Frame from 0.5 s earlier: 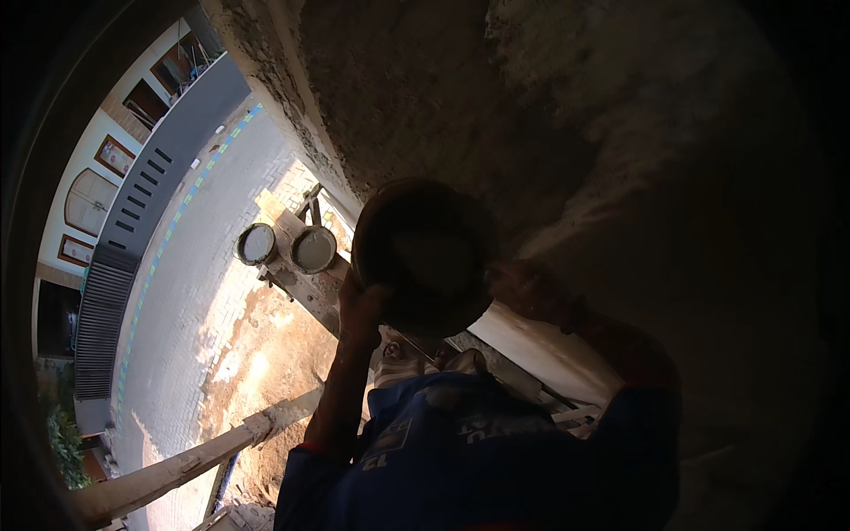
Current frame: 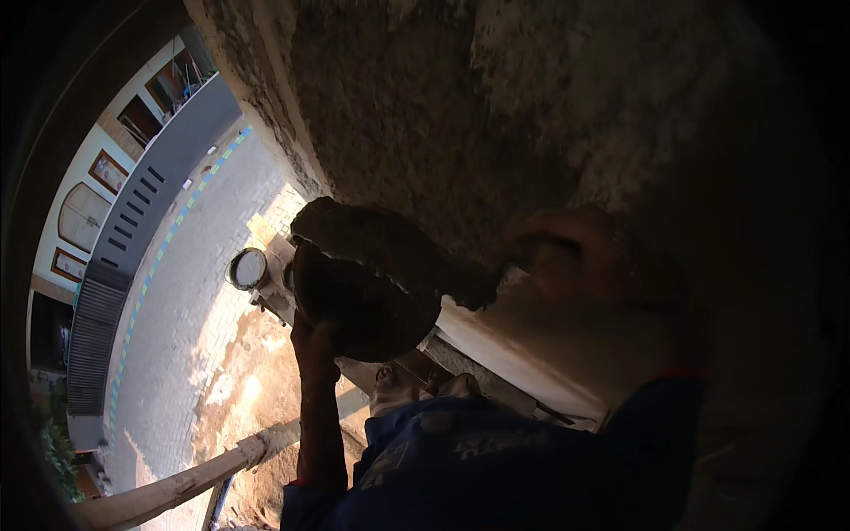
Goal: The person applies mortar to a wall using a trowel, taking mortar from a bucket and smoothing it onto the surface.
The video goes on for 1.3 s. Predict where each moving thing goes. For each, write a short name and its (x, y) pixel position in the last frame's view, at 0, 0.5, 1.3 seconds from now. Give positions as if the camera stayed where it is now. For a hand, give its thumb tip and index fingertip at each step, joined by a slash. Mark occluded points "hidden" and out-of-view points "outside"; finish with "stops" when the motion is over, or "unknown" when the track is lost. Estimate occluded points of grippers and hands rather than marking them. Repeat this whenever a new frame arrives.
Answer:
black mortar bucket: (367, 292) (408, 303) (445, 306)
left hand: (352, 311)/(342, 285) (371, 334)/(363, 305) (404, 324)/(400, 292)
right hand: (563, 280)/(541, 227) (594, 240)/(599, 205) (503, 337)/(491, 326)

